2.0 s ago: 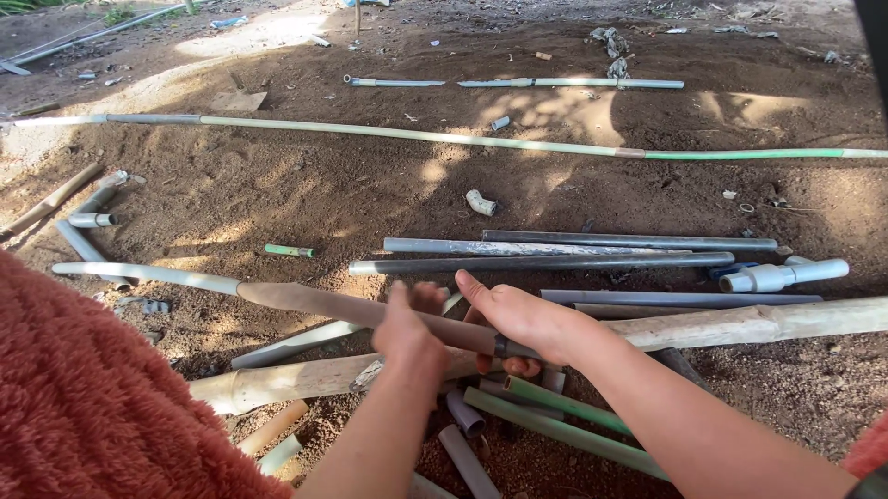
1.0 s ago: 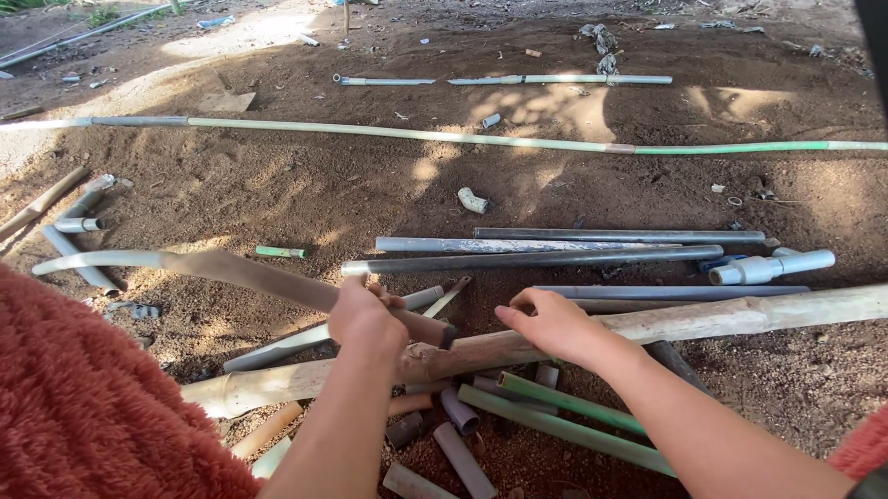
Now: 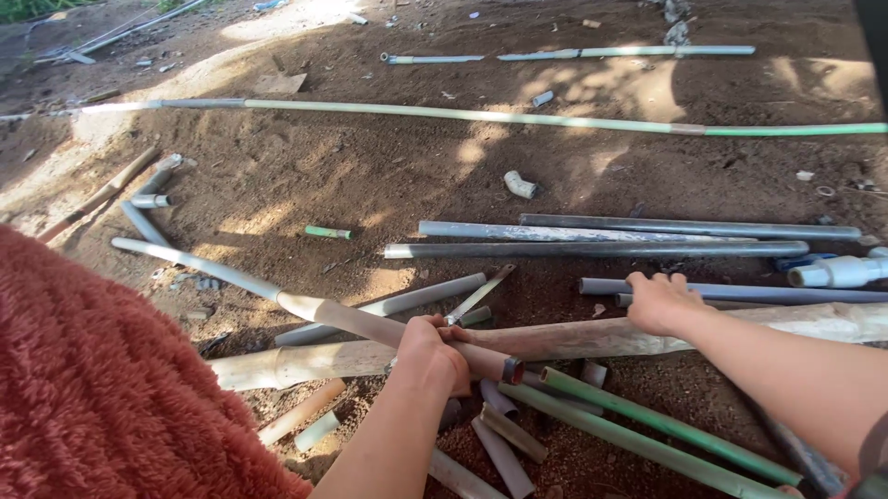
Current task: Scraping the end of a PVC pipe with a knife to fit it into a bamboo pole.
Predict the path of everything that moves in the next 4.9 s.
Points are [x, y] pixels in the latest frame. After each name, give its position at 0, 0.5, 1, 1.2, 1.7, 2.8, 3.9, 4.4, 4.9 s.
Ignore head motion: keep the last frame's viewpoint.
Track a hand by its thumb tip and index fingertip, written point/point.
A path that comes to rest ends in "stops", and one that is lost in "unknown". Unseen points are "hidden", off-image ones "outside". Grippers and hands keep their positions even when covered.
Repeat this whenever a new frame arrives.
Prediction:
bent white and brown pipe: [308, 308] [284, 310] [275, 315] [276, 316] [281, 313] [304, 278] [314, 290] stops
long gray PVC pipe: [735, 292] [715, 296] [716, 300] [714, 300] [719, 265] [638, 381] [647, 386] [688, 391] [642, 377]
small dark rubber strip: [511, 370] [457, 383] [453, 392] [450, 391] [460, 381] [478, 292] [484, 294] [483, 304] [481, 296]
left hand: [444, 325]/[436, 323] [399, 329]/[388, 335] [396, 333]/[386, 340] [395, 332]/[385, 338] [402, 333]/[397, 335] [419, 263]/[435, 266] [474, 272]/[476, 273] [477, 280]/[468, 286] [478, 274]/[471, 280]
right hand: [630, 306]/[636, 282] [650, 299]/[630, 288] [642, 301]/[616, 289] [630, 308]/[616, 290] [606, 247]/[602, 228] [505, 294]/[503, 297] [511, 314]/[505, 313] [511, 325]/[508, 328] [508, 320]/[507, 327]

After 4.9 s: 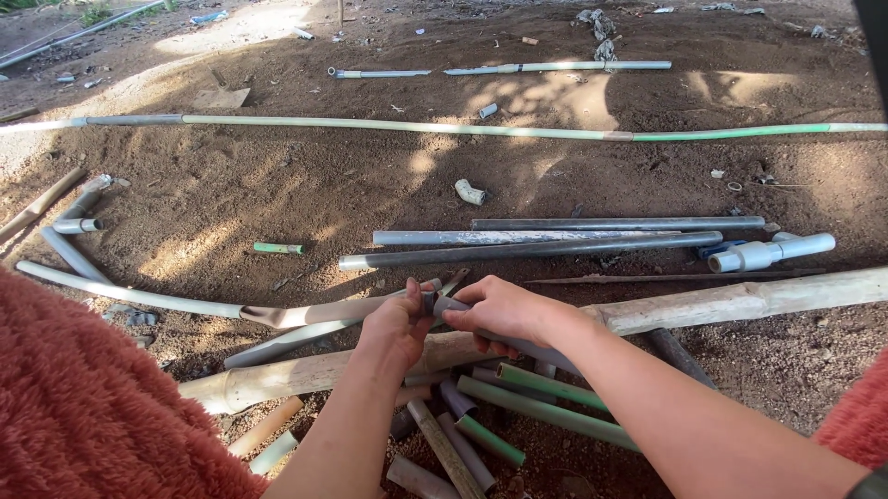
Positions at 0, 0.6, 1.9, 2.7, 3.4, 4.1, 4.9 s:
bent white and brown pipe: [250, 313] [252, 309] [238, 317] [239, 322] [256, 305] [242, 229] [237, 245]
long gray PVC pipe: [572, 365] [670, 376] [670, 443] stops
small dark rubber strip: [427, 302] [427, 298] [439, 307] [432, 279] [441, 276] [414, 298] [421, 339]
left hand: [423, 280]/[417, 287] [405, 275]/[415, 277] [427, 277]/[433, 283] [406, 260]/[425, 252] [411, 266]/[431, 260] [356, 237]/[374, 232] [370, 273]/[384, 266]
right hand: [449, 322]/[450, 329] [461, 324]/[461, 313] [442, 299]/[447, 308] [432, 259]/[430, 292] [444, 286]/[444, 293] [426, 298]/[412, 297] [415, 334]/[422, 341]

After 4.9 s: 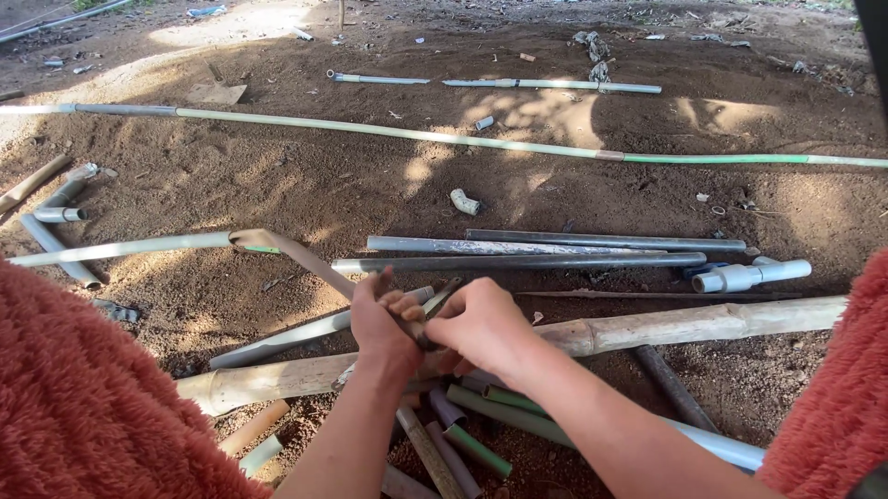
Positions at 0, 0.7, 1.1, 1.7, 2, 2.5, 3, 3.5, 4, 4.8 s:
bent white and brown pipe: [250, 238] [263, 255] [268, 280] [268, 293] [269, 303] [266, 308] [275, 277] [266, 298] [265, 303] [275, 257]
small dark rubber strip: [425, 338] hidden hidden [439, 335] [440, 330] hidden hidden hidden [464, 271] hidden
left hand: [375, 272]/[389, 266] [385, 284]/[396, 288] [397, 298]/[410, 317] [370, 286]/[398, 306] [379, 293]/[399, 312] [395, 312]/[409, 325] [371, 271]/[382, 279] [377, 279]/[367, 291] [385, 294]/[368, 295] [392, 262]/[395, 273]
right hand: [424, 332]/[428, 339] [431, 337]/[429, 334] [460, 340]/[461, 336] [436, 322]/[449, 328] [431, 298]/[441, 349] [438, 342]/[445, 363] [401, 318]/[419, 347] [455, 316]/[465, 342] [467, 289]/[465, 298] [438, 289]/[427, 347]

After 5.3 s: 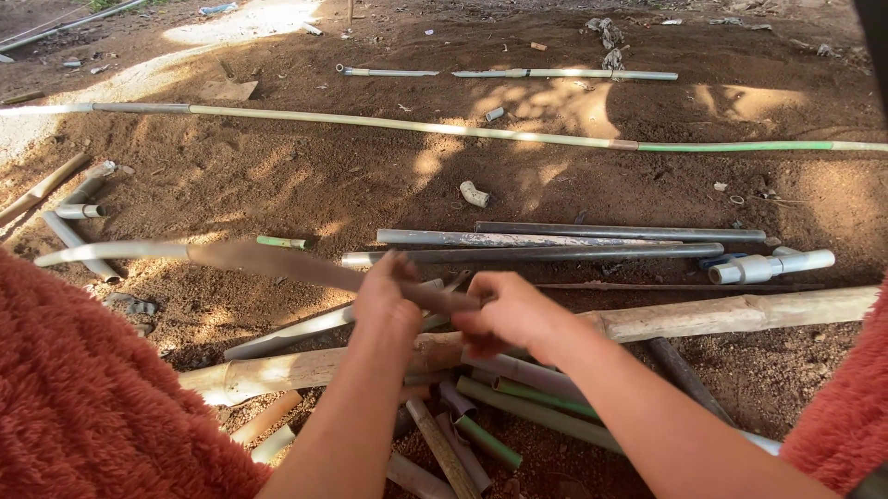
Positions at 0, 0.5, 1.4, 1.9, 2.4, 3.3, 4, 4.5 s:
bent white and brown pipe: [250, 258] [269, 328] [266, 297] [260, 308] [256, 317] [262, 320] stops
left hand: [399, 251]/[384, 257] [336, 356]/[348, 354] [432, 308]/[440, 310] [452, 303]/[460, 310] [441, 303]/[450, 313] [425, 310]/[452, 310] [407, 314]/[429, 312] [397, 315]/[424, 308]
right hand: [448, 327]/[460, 316] [428, 357]/[463, 402] [423, 311]/[449, 360] [432, 321]/[447, 345] [446, 317]/[450, 346] [443, 330]/[455, 337] [431, 333]/[460, 339] [440, 330]/[463, 333]

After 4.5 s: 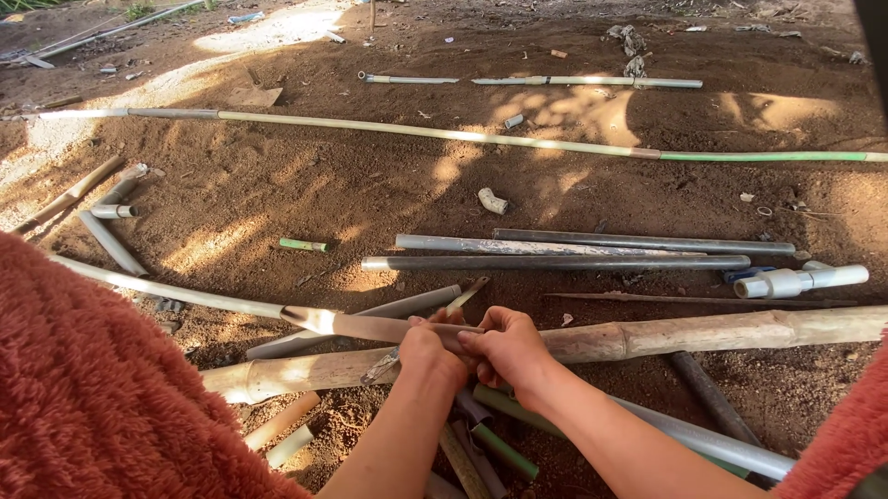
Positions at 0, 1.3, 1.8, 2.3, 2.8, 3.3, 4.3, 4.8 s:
bent white and brown pipe: [289, 315] [296, 328] [296, 320] [299, 322] [297, 328] [275, 317] [271, 329] [276, 326]
left hand: [415, 319]/[443, 313] [423, 337]/[439, 325] [402, 336]/[422, 320] [409, 339]/[430, 326] [416, 350]/[446, 335] [372, 293]/[386, 309] [388, 327]/[396, 329] [433, 322]/[447, 333]
right hand: [460, 335]/[483, 339] [449, 344]/[458, 365] [448, 337]/[458, 362] [441, 346]/[474, 369] [447, 348]/[464, 381] [423, 340]/[433, 372] [424, 382]/[445, 405] [450, 366]/[475, 383]

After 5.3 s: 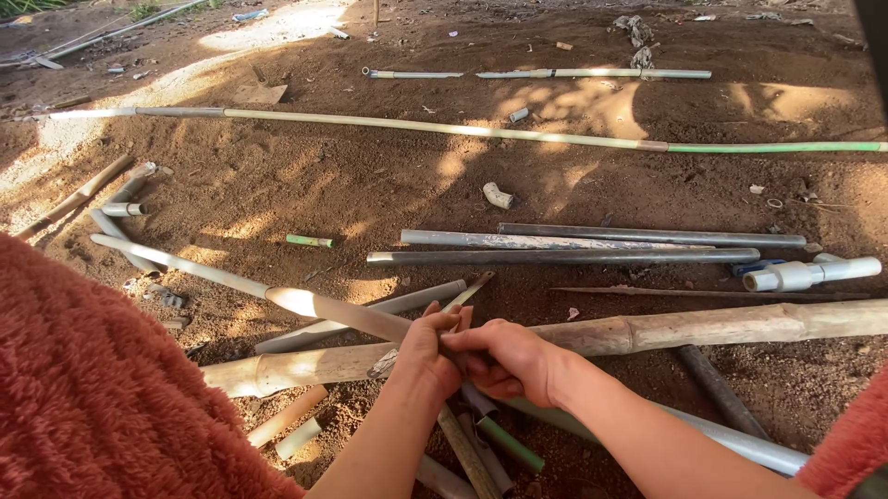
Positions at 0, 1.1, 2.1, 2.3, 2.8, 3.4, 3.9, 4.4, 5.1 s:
bent white and brown pipe: [291, 299] [285, 291] [283, 301] [283, 302] [275, 307] [268, 316] [244, 339] [244, 323] [238, 325]
left hand: [461, 316]/[437, 304] [449, 299]/[422, 301] [452, 302]/[429, 304] [452, 310]/[452, 296] [439, 303]/[426, 298] [421, 298]/[422, 302] [403, 316]/[405, 318] [388, 301]/[390, 296] [391, 296]/[400, 297]
right hand: [441, 338]/[478, 369] [450, 294]/[480, 351] [461, 317]/[475, 347] [467, 316]/[479, 353] [446, 329]/[474, 350] [433, 332]/[455, 356] [408, 340]/[442, 362] [408, 327]/[436, 360] [402, 320]/[431, 365]

